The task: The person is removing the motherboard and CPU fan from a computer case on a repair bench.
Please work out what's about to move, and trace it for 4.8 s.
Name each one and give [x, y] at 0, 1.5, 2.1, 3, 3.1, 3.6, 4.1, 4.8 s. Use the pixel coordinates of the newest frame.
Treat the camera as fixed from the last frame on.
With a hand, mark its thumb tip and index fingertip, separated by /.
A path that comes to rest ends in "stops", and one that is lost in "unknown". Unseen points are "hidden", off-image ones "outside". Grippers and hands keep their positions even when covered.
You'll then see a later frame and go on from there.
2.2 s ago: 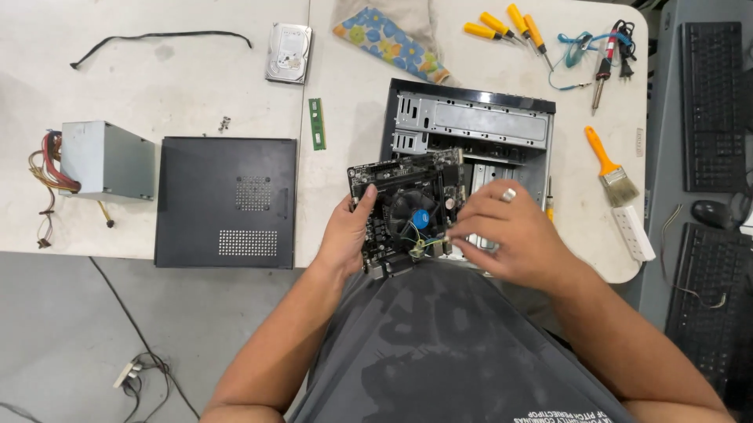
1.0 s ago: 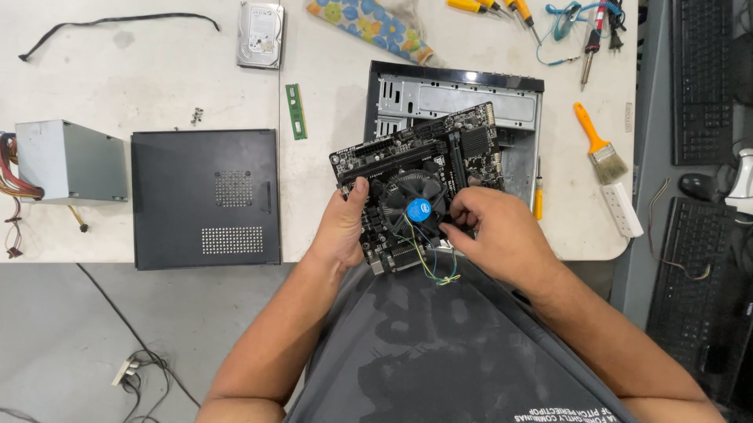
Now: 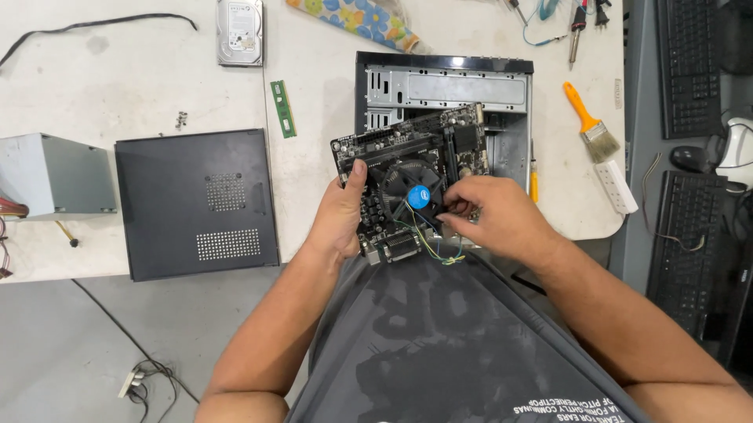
black motherboard: [409, 181] [422, 95] [424, 124] [420, 135] [421, 135] [422, 137] [421, 131] [422, 140]
black CPU fan with blue label: [414, 195] [430, 120] [424, 145] [422, 156] [422, 159] [426, 160] [430, 165] [432, 171]
left hand: [356, 167]/[352, 179] [350, 121]/[377, 114] [338, 124]/[391, 123] [362, 135]/[378, 146] [361, 139]/[377, 148] [367, 130]/[379, 147] [368, 137]/[378, 146] [374, 145]/[385, 149]
right hand: [447, 219]/[447, 203] [421, 172]/[440, 176] [420, 209]/[454, 97] [398, 186]/[414, 117] [397, 187]/[414, 121] [403, 189]/[427, 120] [401, 194]/[444, 115] [406, 204]/[448, 118]

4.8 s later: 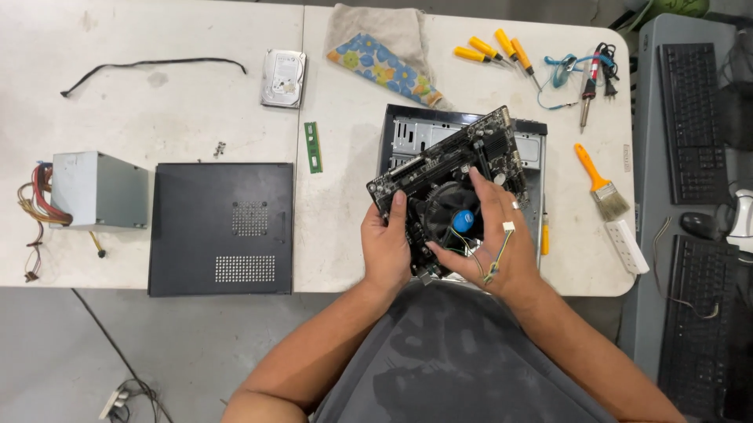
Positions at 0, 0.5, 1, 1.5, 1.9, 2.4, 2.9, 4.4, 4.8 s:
black motherboard: [447, 188] [438, 200] [429, 191] [430, 178] [435, 177] [438, 184] [437, 190] [392, 216] [214, 238]
black CPU fan with blue label: [455, 216] [448, 209] [442, 198] [446, 188] [433, 191] [445, 205] [446, 212] [503, 187] [333, 203]
left hand: [404, 189]/[413, 193] [405, 170]/[380, 189] [383, 184]/[390, 184] [392, 180]/[400, 182] [378, 186]/[389, 186] [383, 194]/[393, 194] [383, 189]/[394, 186] [340, 202]/[354, 206] [149, 289]/[175, 271]
right hand: [429, 245]/[473, 171] [433, 261]/[457, 178] [439, 242]/[478, 210] [440, 227]/[454, 230] [477, 215]/[480, 228] [471, 223]/[478, 204] [474, 234]/[477, 212] [511, 139]/[506, 164] [342, 168]/[337, 166]

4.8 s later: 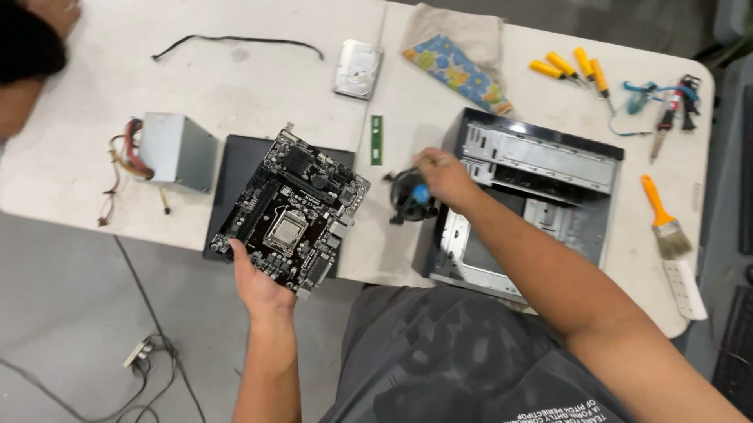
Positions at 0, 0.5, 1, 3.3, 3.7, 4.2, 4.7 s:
black motherboard: [289, 211] [311, 208] [411, 199] hidden [256, 195] [260, 195] [269, 197]
black CPU fan with blue label: [412, 195] [397, 216] hidden [387, 208] stops
beige cloth with floral side: [456, 56] [456, 56] [456, 56] [449, 47] [446, 63] [445, 66] [440, 78]
open black computer case: [522, 207] [522, 207] [525, 213] [546, 214] stops
left hand: [228, 250]/[251, 237] [244, 231]/[272, 218] [342, 192]/[374, 192] unknown
right hand: [419, 163]/[413, 160] [376, 185]/[382, 177] [584, 205]/[571, 205] [443, 74]/[459, 58] [406, 123]/[409, 110] [425, 117]/[422, 113] [398, 156]/[398, 146]

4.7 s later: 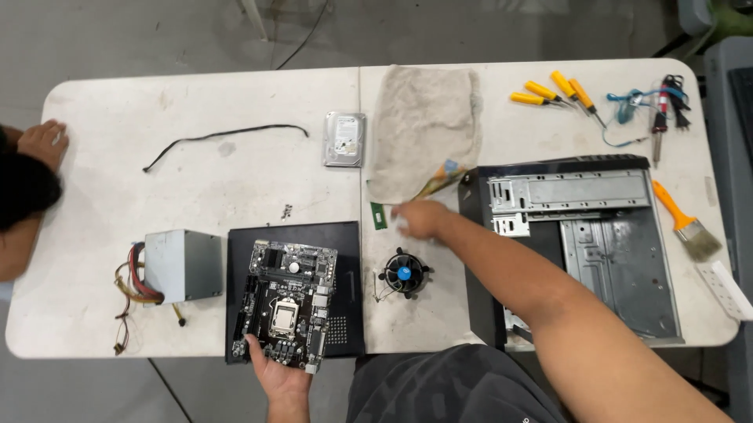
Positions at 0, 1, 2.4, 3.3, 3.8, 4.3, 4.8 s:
black motherboard: [285, 304] [350, 274] [365, 293] [285, 335] [273, 333] [279, 331] [285, 323]
black CPU fan with blue label: [404, 273] [404, 273] [404, 273] [398, 276] [488, 186] [496, 189] [496, 189]
beige cloth with floral side: [426, 132] [423, 133] [423, 133] [423, 133] [423, 133] [424, 131] [415, 154]
open black computer case: [571, 253] [569, 253] [615, 108] [614, 135] stops
left hand: [248, 334]/[272, 310] [319, 300]/[334, 285] [344, 330]/[354, 309] [262, 401]/[277, 367] [240, 379]/[264, 349] [245, 369]/[271, 360] [256, 360]/[279, 326]
right hand: [403, 224]/[400, 211] [681, 276]/[678, 288] [713, 123]/[719, 134] [414, 304]/[388, 268] [472, 205]/[499, 167] [425, 192]/[423, 191] [416, 206]/[420, 206]

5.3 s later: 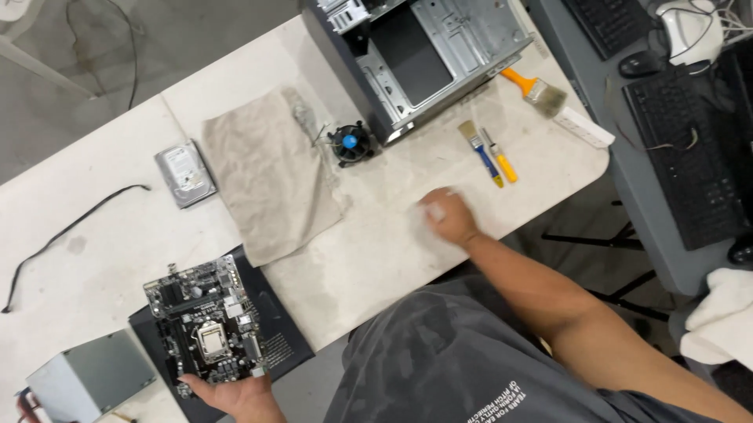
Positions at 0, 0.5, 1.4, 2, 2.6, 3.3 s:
black motherboard: [206, 324] [281, 279] [334, 253] [331, 300] [275, 410] [220, 360]
white power strip: [584, 127] [596, 113] [676, 63] [665, 76] stops
wide paintbrush with orange handle: [534, 90] [534, 90] [534, 90] [532, 53] [363, 264] [287, 300]
small blue brush and yellow screwdriver: [488, 154] [488, 154] [488, 154] [488, 154] [488, 154] [449, 167]
left hand: [185, 371]/[215, 350] [277, 322]/[284, 310] [337, 290]/[331, 278] [330, 347]/[325, 319] outside outside/[229, 387]
right hand: [431, 210]/[425, 203] [603, 125]/[615, 129] [669, 71]/[681, 79] [534, 70]/[548, 50] [382, 266]/[373, 256] [454, 183]/[454, 165]

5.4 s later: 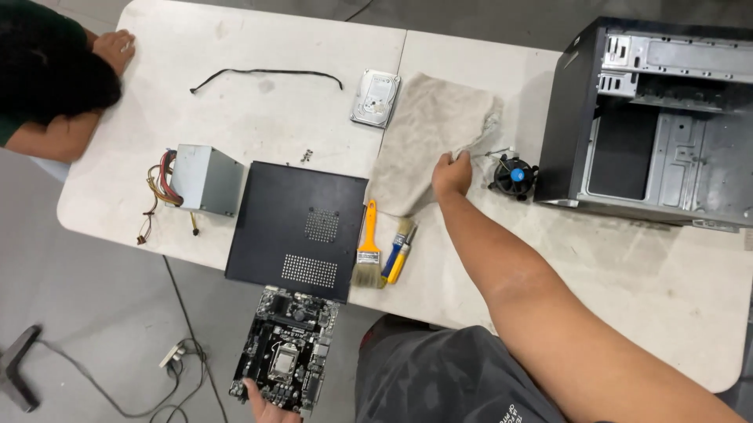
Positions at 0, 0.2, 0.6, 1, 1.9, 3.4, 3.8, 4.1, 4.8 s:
black motherboard: [286, 350] [294, 316] [308, 270] [381, 244] [459, 256] [449, 266] [435, 287] [451, 276] [715, 315]
beige cloth with floral side: [433, 135] [430, 136] [478, 150] [605, 295] [668, 315] [706, 322] [703, 310] [702, 308] [735, 312]
left hand: [263, 391]/[277, 420] [254, 339]/[285, 330] [263, 297]/[285, 288] [340, 264]/[360, 240] [435, 270]/[423, 258] [425, 277]/[416, 268] [414, 299]/[406, 285] [428, 283]/[420, 277] [712, 287]/[662, 286]
right hand: [452, 153]/[452, 163] [451, 128]/[452, 140] [531, 143]/[528, 123] [667, 300]/[642, 272] [729, 361]/[744, 356] [688, 292]/[712, 276] [675, 255]/[703, 244] [650, 294]/[678, 277] outside

